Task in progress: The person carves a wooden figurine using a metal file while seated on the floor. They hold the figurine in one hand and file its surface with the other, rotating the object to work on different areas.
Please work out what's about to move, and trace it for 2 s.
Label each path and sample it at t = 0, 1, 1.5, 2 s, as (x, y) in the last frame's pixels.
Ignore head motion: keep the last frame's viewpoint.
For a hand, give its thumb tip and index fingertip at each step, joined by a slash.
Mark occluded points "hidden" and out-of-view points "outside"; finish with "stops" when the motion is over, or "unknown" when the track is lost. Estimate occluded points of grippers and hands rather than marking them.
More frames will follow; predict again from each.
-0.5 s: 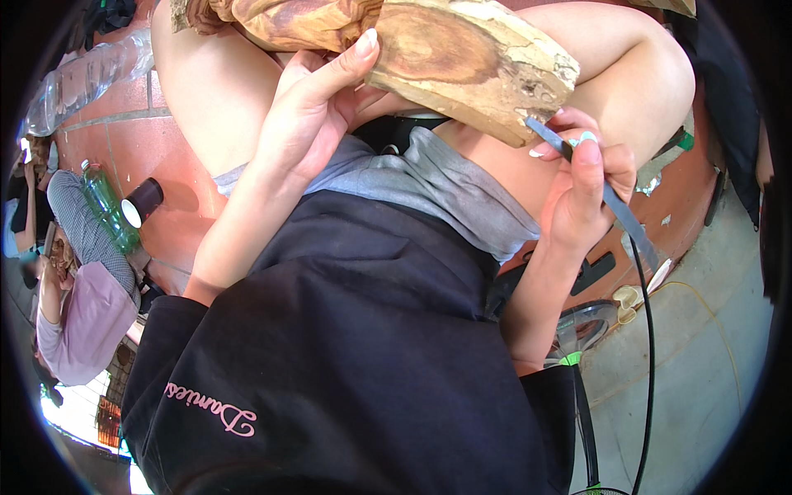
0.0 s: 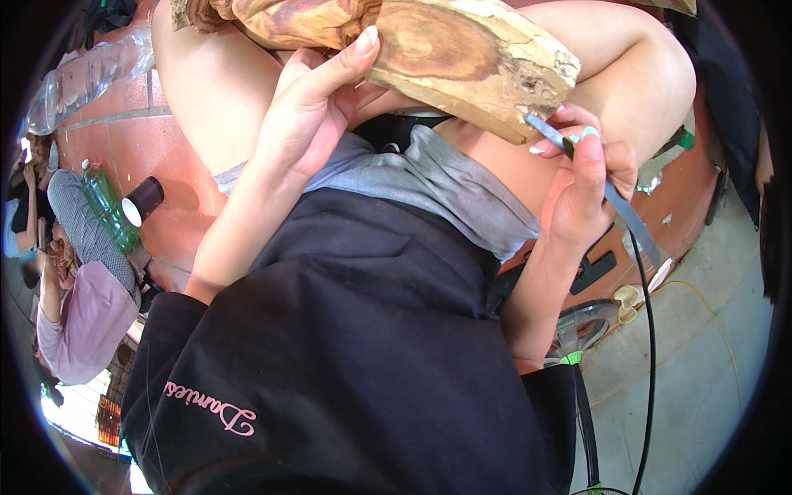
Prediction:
flat metal file: (603, 184) (571, 214) (591, 220) (594, 220)
right hand: (582, 136)/(585, 163) (555, 151)/(568, 173) (572, 149)/(579, 175) (573, 146)/(578, 177)

